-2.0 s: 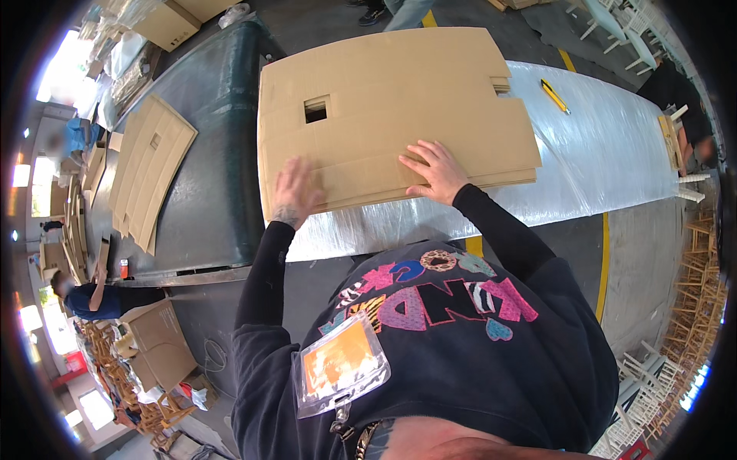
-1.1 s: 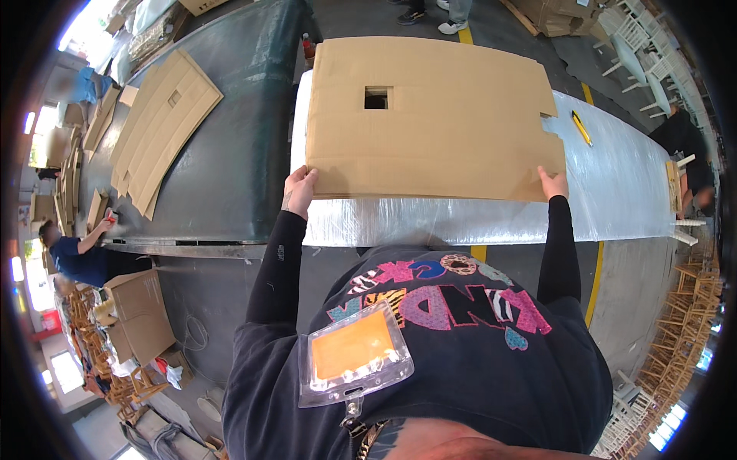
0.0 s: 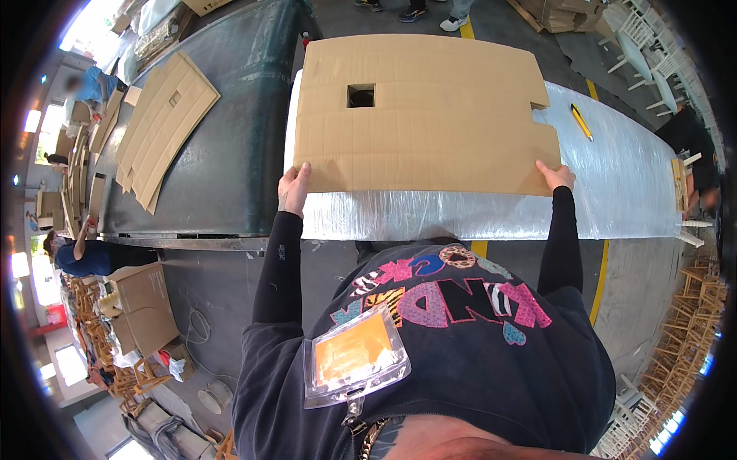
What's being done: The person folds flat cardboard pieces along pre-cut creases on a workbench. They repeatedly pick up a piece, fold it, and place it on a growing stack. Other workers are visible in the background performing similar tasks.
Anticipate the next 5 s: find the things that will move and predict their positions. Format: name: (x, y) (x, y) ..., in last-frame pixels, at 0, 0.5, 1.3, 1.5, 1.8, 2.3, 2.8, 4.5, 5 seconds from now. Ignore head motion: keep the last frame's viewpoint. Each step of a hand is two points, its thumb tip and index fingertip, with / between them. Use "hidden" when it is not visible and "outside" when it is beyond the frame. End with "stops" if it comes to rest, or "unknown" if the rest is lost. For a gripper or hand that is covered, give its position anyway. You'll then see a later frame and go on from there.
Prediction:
flat cardboard sheet with square cutout: (424, 113) (436, 126) (442, 132) (444, 119) (436, 135) (430, 133) (430, 149) (439, 145) (444, 140)
left hand: (307, 163)/(308, 173) (354, 219)/(338, 171) (323, 208)/(346, 201) (340, 188)/(352, 178) (406, 222)/(407, 217) (407, 212)/(407, 205) (427, 249)/(426, 231) (405, 89)/(393, 73) (414, 91)/(401, 70)
right hand: (537, 162)/(558, 166) (533, 182)/(567, 165) (499, 211)/(485, 201) (493, 198)/(477, 192) (451, 189)/(454, 182) (392, 155)/(380, 130) (387, 134)/(384, 113) (410, 147)/(415, 111) (409, 140)/(418, 105)

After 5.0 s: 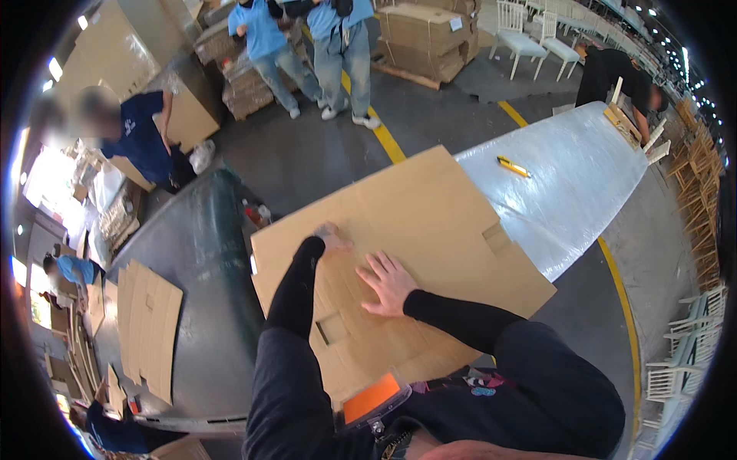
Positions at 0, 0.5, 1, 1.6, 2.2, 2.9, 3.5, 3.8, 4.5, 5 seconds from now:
flat cardboard sheet with square cutout: (397, 282) (397, 292) (405, 296) (392, 273) (254, 268) (147, 334) stops
flat cardboard sheet with square cutout: hidden hidden hidden hidden (371, 291) (383, 293) (380, 270) (382, 265) (366, 269) (365, 271)
left hand: (352, 246)/(334, 226) (350, 254)/(334, 232) (361, 270)/(347, 261) (324, 262)/(309, 250) (172, 335)/(178, 343) (242, 329)/(238, 317) (349, 363)/(329, 329) (349, 362)/(327, 320) (289, 366)/(286, 361) (291, 369)/(293, 366)
right hand: (367, 302)/(360, 266) (365, 302)/(359, 267) (369, 307)/(365, 272) (363, 302)/(356, 269) (406, 279)/(404, 237) (404, 370)/(397, 340) (430, 337)/(414, 315) (431, 326)/(411, 307) (431, 321)/(417, 301) (430, 320)/(416, 301)

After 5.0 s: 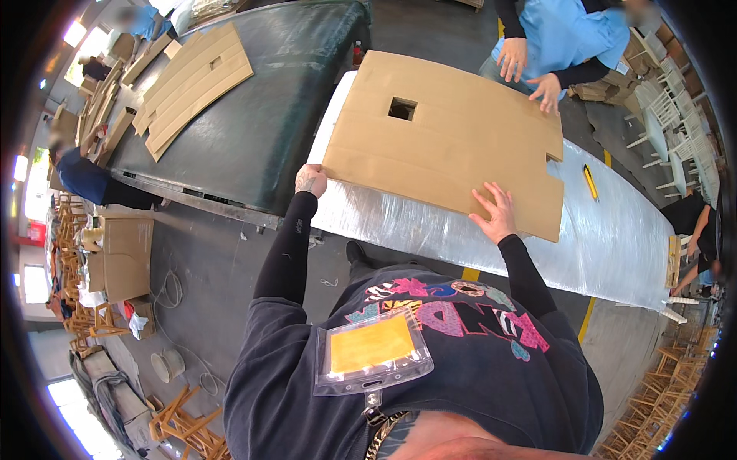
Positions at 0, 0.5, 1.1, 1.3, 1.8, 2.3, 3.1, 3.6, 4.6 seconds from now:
flat cardboard sheet with square cutout: (451, 138) (457, 145) (463, 166) (458, 161) (451, 177) (448, 173) (435, 200) (433, 191) (433, 204)
left hand: (323, 168)/(324, 169) (323, 178)/(314, 180) (395, 208)/(409, 191) (390, 198)/(396, 190) (398, 241)/(402, 236) (413, 225)/(412, 222) (404, 254)/(403, 251) (404, 258)/(406, 249) (394, 273)/(398, 267)
right hand: (469, 216)/(473, 190) (484, 221)/(481, 193) (485, 234)/(483, 214) (496, 217)/(485, 210) (454, 227)/(451, 222) (411, 174)/(405, 149) (402, 174)/(403, 145) (412, 154)/(412, 138) (442, 155)/(453, 131)

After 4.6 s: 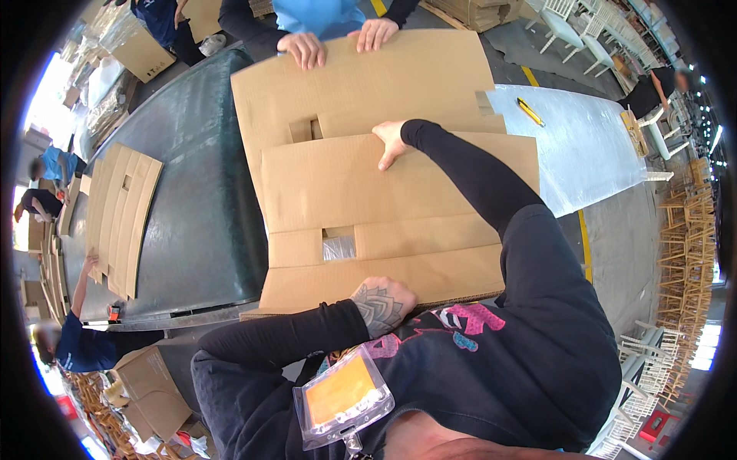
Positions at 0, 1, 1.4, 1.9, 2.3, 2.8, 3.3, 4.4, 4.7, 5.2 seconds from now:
flat cardboard sheet with square cutout: (397, 224) (403, 198) (408, 199) (413, 200) (410, 215) (320, 165) (138, 208) (147, 221) stops
flat cardboard sheet with square cutout: hidden hidden hidden hidden (369, 135) (369, 135) (369, 135) (389, 163) (386, 148) (390, 167)
left hand: (399, 313)/(399, 305) (405, 280)/(405, 273) (336, 175)/(328, 132) (320, 199)/(308, 168) (314, 199)/(309, 195) (165, 279)/(131, 285) (257, 347)/(251, 348) (271, 195)/(263, 196) (262, 202)/(253, 201) (284, 251)/(270, 245)
right hand: (381, 173)/(379, 141) (371, 171)/(370, 148) (370, 175)/(368, 149) (427, 161)/(426, 137) (422, 166)/(422, 153) (370, 85)/(369, 54) (150, 139)/(158, 133) (498, 173)/(514, 170) (488, 167)/(506, 165) (501, 184)/(514, 183)

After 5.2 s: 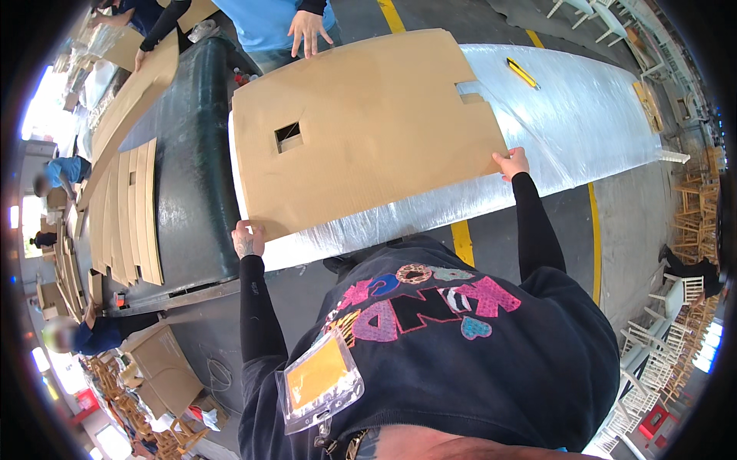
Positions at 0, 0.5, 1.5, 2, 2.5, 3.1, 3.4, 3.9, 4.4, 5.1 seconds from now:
flat cardboard sheet with square cutout: (363, 136) (371, 138) (372, 184) (370, 197) (373, 197) (370, 198) (366, 200) (384, 201) (398, 196) (395, 195)
left hand: (261, 225)/(248, 220) (259, 231)/(245, 228) (337, 273)/(342, 264) (341, 286)/(345, 275) (349, 287)/(348, 279) (326, 273)/(335, 257) (345, 283)/(341, 275) (333, 225)/(342, 182) (326, 163)/(315, 136) (328, 167)/(325, 168)
right hand: (491, 153)/(508, 152) (432, 190)/(417, 165) (441, 246)/(427, 236) (322, 210)/(303, 190) (326, 197)/(309, 175) (329, 202)/(311, 177) (328, 176)/(314, 142) (387, 147)/(377, 123) (393, 144)/(387, 117) (391, 138)/(387, 134)

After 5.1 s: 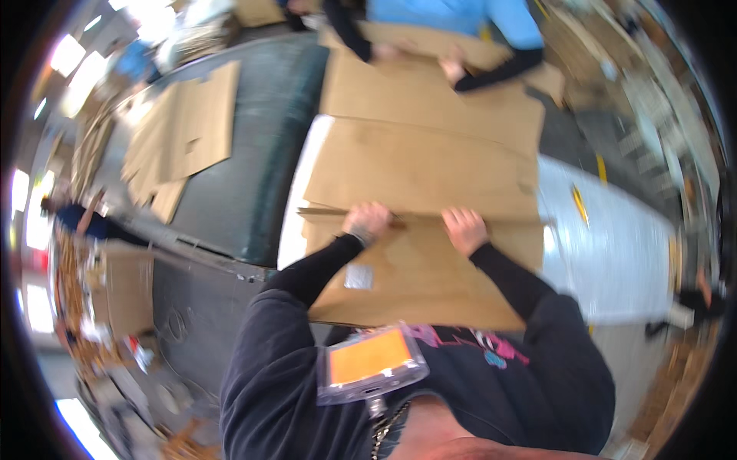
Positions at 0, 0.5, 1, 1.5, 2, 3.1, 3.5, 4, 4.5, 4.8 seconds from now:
flat cardboard sheet with square cutout: (420, 264) (375, 182) (213, 140) (170, 147) stops
flat cardboard sheet with square cutout: (420, 167) (420, 167) (420, 167) (420, 167) (419, 200) (440, 195) (438, 198) (435, 198) (434, 198) (440, 212)
left hand: (380, 216)/(376, 216) (198, 185)/(164, 170) (250, 312)/(240, 309) (274, 262)/(272, 250) (304, 179)/(295, 182) (313, 202)/(302, 204) (308, 215)/(293, 208) (313, 224)/(300, 217) (363, 253)/(374, 217) (370, 248)/(378, 228)
right hand: (448, 220)/(446, 216) (427, 136)/(438, 124) (221, 60)/(233, 57) (294, 274)/(287, 253) (518, 244)/(536, 246) (529, 234)/(537, 238) (523, 261)/(532, 262) (440, 264)/(439, 235) (454, 264)/(446, 233) (453, 274)/(453, 251)

